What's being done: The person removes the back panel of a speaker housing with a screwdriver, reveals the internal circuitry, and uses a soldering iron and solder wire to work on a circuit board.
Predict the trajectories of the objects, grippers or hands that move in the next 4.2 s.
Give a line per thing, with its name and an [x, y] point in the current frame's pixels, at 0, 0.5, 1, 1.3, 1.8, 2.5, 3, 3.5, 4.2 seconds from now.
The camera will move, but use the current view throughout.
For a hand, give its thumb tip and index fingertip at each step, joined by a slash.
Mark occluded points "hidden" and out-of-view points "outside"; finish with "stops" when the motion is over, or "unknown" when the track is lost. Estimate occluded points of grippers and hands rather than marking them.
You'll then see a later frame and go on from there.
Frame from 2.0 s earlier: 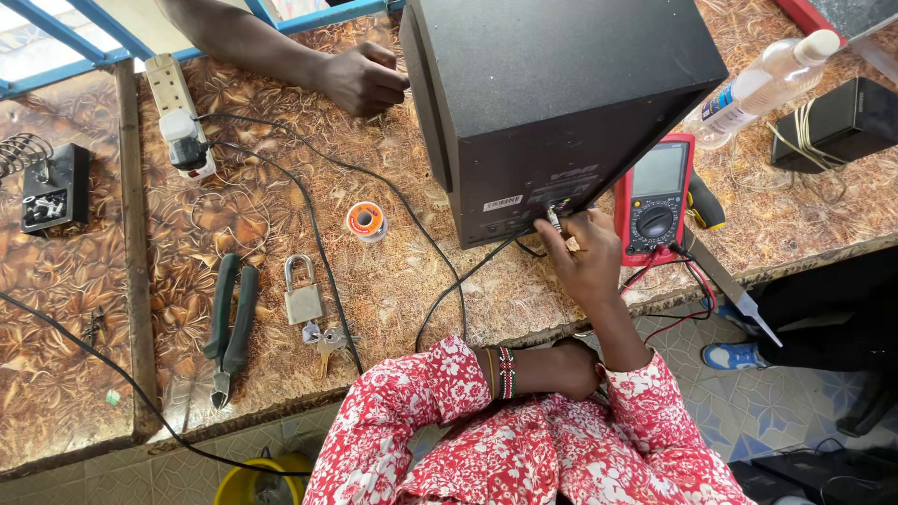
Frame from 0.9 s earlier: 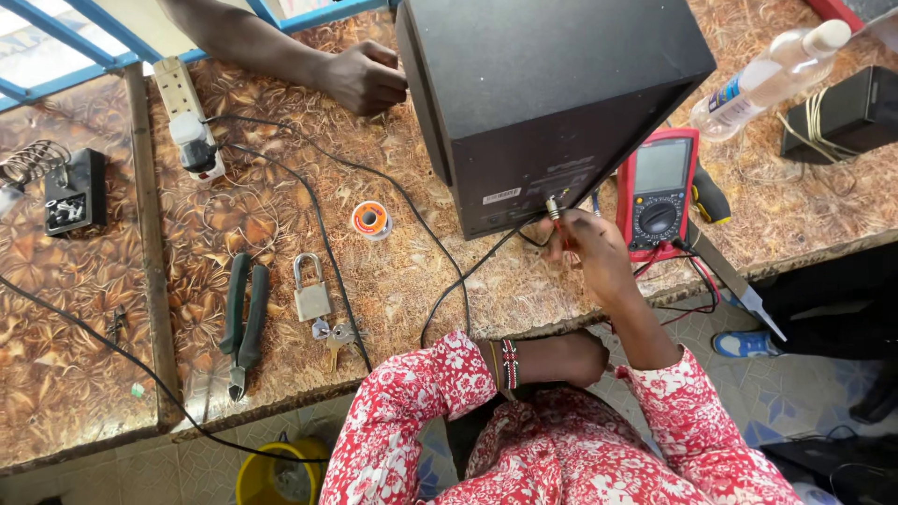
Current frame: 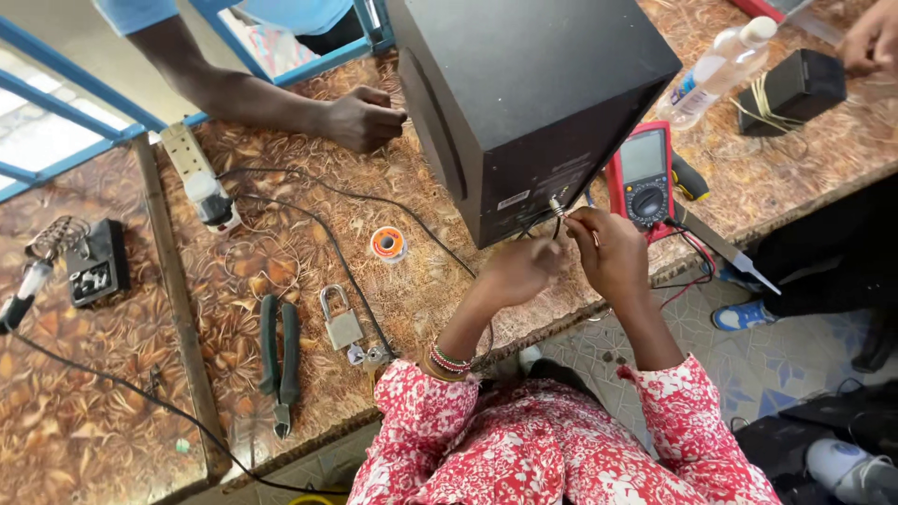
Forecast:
metal plug with thin wires: [556, 208] [564, 207] [562, 212] [562, 216] [577, 253] [570, 228] [560, 210] stops
left hand: [559, 259]/[566, 262] [565, 202]/[575, 196] [560, 207]/[570, 205] [564, 200]/[567, 210] [578, 245]/[584, 230] [565, 232]/[571, 221] [561, 217]/[557, 201] [525, 249]/[541, 240] [533, 135]/[532, 114]
right hand: [569, 223]/[572, 223] [566, 224]/[574, 222] [568, 225]/[564, 231] [562, 226]/[564, 232] [583, 261]/[582, 251] [578, 242]/[567, 251] [568, 223]/[562, 235] [566, 222]/[567, 228] [565, 218]/[569, 234]

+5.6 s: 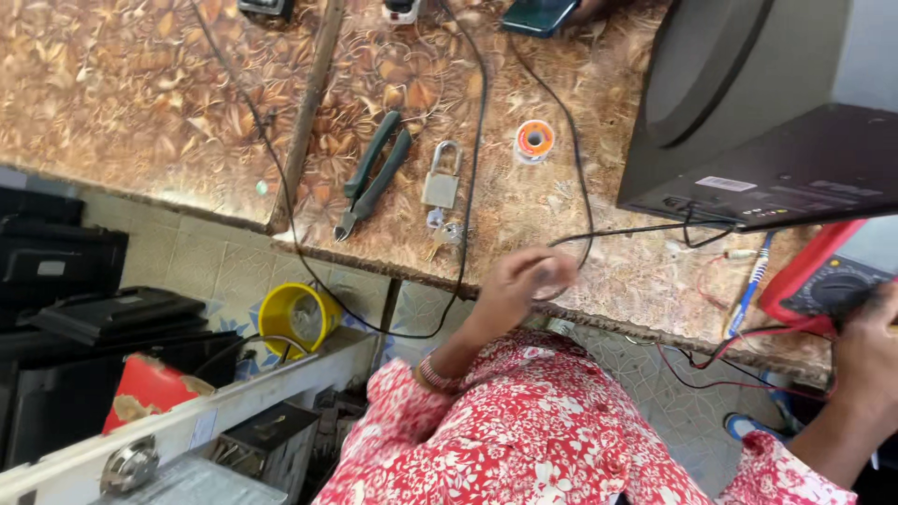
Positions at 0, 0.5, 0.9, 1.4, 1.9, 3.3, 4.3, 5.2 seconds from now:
black and yellow screwdriver: hidden outside outside outside outside outside hidden [698, 364]
left hand: [554, 264]/[573, 268] [621, 263]/[636, 273] [878, 298]/outside outside outside outside outside [670, 234]/[693, 246]
right hand: [890, 283]/[880, 314] outside outside outside outside outside unknown

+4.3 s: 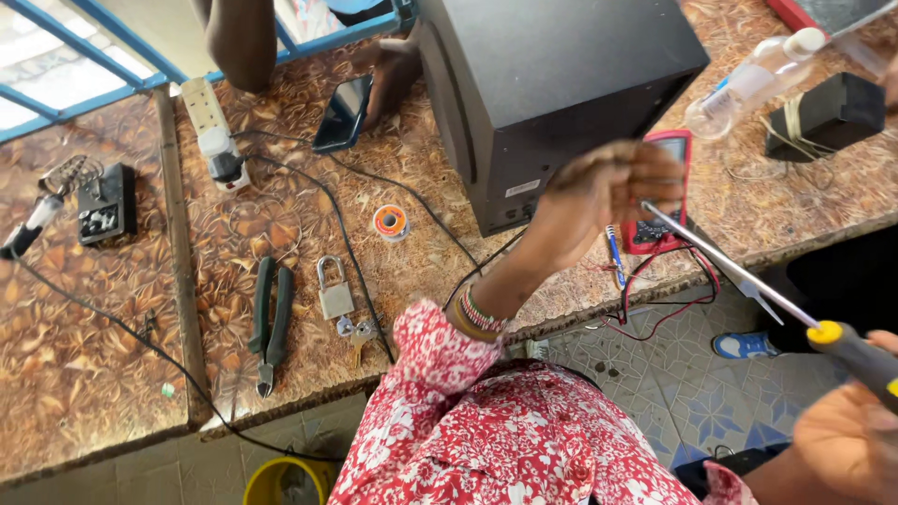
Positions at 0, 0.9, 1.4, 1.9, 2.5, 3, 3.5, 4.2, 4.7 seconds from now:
black and yellow screwdriver: hidden [582, 334] [542, 350] [535, 357] [538, 353] [544, 355] [564, 354] [610, 371] [436, 308]
left hand: [623, 162]/[668, 162] [510, 243]/[533, 242] [502, 250]/[522, 252] [501, 246]/[508, 258] [512, 280]/[534, 286] [510, 278]/[530, 283] [488, 254]/[504, 245] [473, 246]/[499, 249] [235, 355]/[242, 335]

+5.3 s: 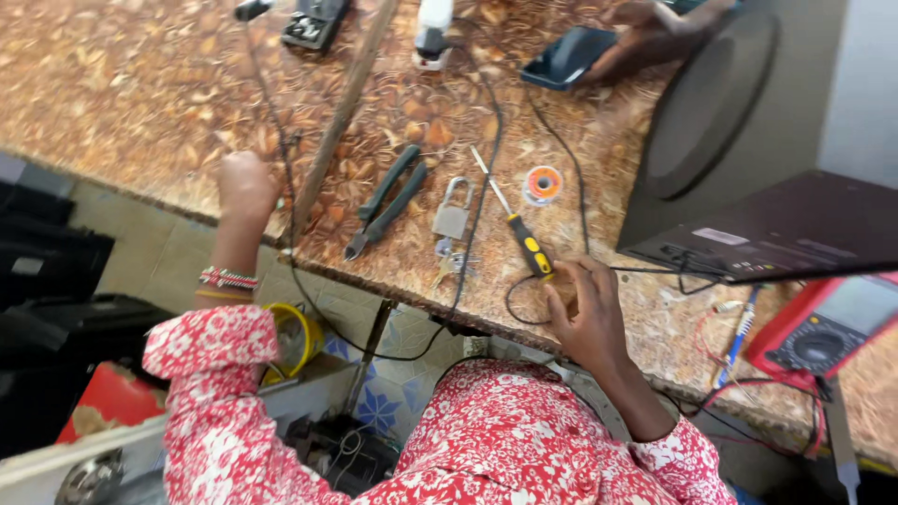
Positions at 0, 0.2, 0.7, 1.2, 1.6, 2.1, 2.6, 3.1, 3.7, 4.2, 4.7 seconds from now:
black speaker housing: [779, 140] [779, 140] [779, 140] [779, 140] [779, 140] [843, 146] [867, 133] [895, 125] outside outside outside
speaker back panel with circuit board: [786, 229] [786, 229] [786, 229] [788, 223] [790, 219] [803, 227] [822, 233] [826, 233] [831, 235] [857, 249] [834, 250]
left hand: [269, 175]/[255, 178] [271, 172]/[260, 176] [277, 191]/[274, 158] [814, 252]/[891, 197] [875, 231]/outside outside outside outside outside outside outside
right hand: [551, 286]/[559, 261] [608, 298]/[613, 279] [703, 267]/[710, 259] [693, 268]/[707, 293] [697, 257]/[697, 290] [706, 257]/[713, 296] [707, 264]/[710, 299] [710, 267]/[707, 301] [705, 268]/[703, 301] [784, 302]/[799, 288] outside

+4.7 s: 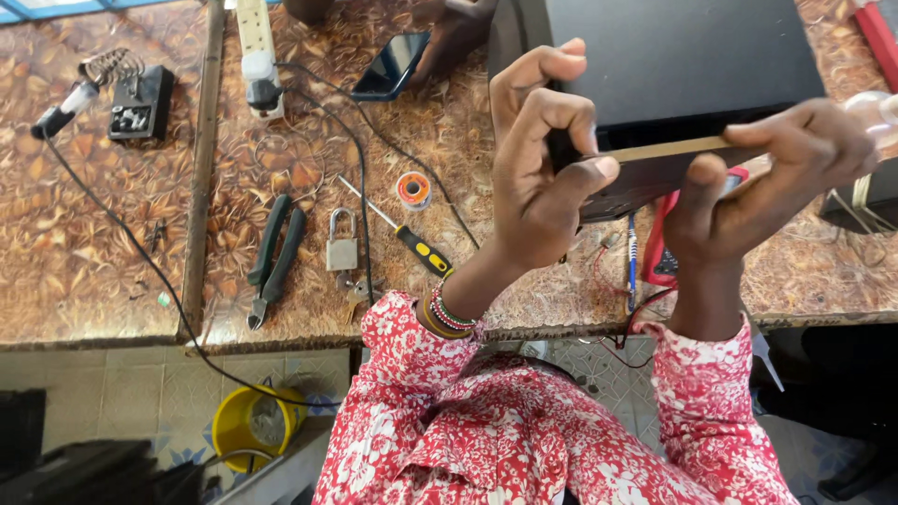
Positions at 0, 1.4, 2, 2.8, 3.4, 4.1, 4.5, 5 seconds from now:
black speaker housing: [645, 77] [645, 77] [645, 77] [649, 96] [656, 106] [665, 110] stops
speaker back panel with circuit board: [659, 171] [657, 318] [658, 323] [657, 345] [657, 324] [671, 342] [651, 359] [655, 354]
left hand: [607, 166]/[591, 152] [546, 279]/[543, 274] [542, 284]/[540, 282] [531, 231]/[523, 200] [532, 228]/[525, 198] [549, 260]/[555, 302] [560, 268]/[571, 272] [558, 269]/[568, 287]
right hand: [717, 171]/[741, 140] [762, 400]/[723, 323] [769, 413]/[718, 338] [772, 453]/[726, 376] [781, 415]/[728, 345] [778, 414]/[750, 371] [725, 451]/[714, 420] [735, 378]/[702, 369]

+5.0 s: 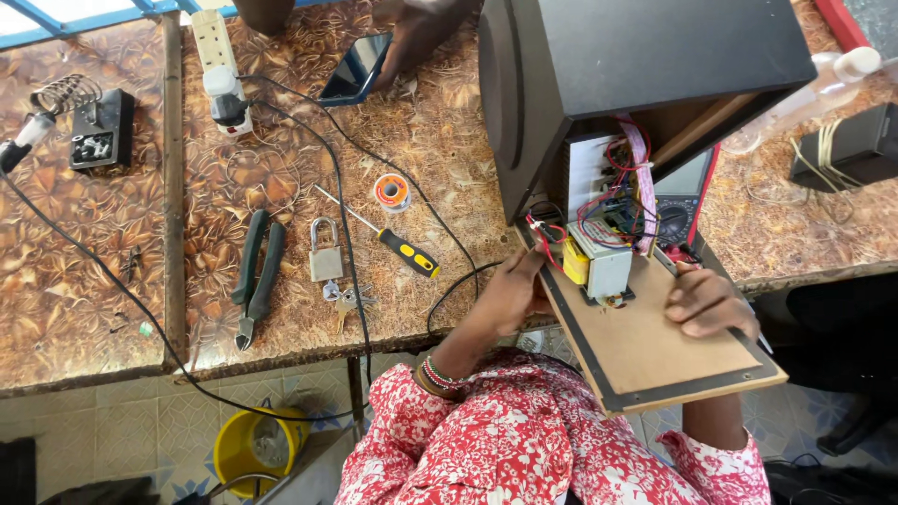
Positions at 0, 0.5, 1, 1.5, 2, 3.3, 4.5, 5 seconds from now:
speaker back panel with circuit board: [645, 323] [666, 299] [695, 322] [585, 306] [532, 277] [541, 227] [513, 259] [515, 273]
left hand: [543, 251]/[555, 267] [520, 223]/[503, 200] [516, 204]/[498, 175] [480, 317]/[510, 274] [488, 323]/[466, 287] [500, 242]/[480, 227] [518, 276]/[479, 256] [480, 315]/[456, 277]
right hand: [724, 336]/[691, 331] [761, 315]/[727, 296] [793, 301]/[756, 297] [610, 357]/[630, 309] [497, 311]/[506, 282] [603, 249]/[615, 245] [557, 278]/[582, 272] [573, 276]/[599, 270]

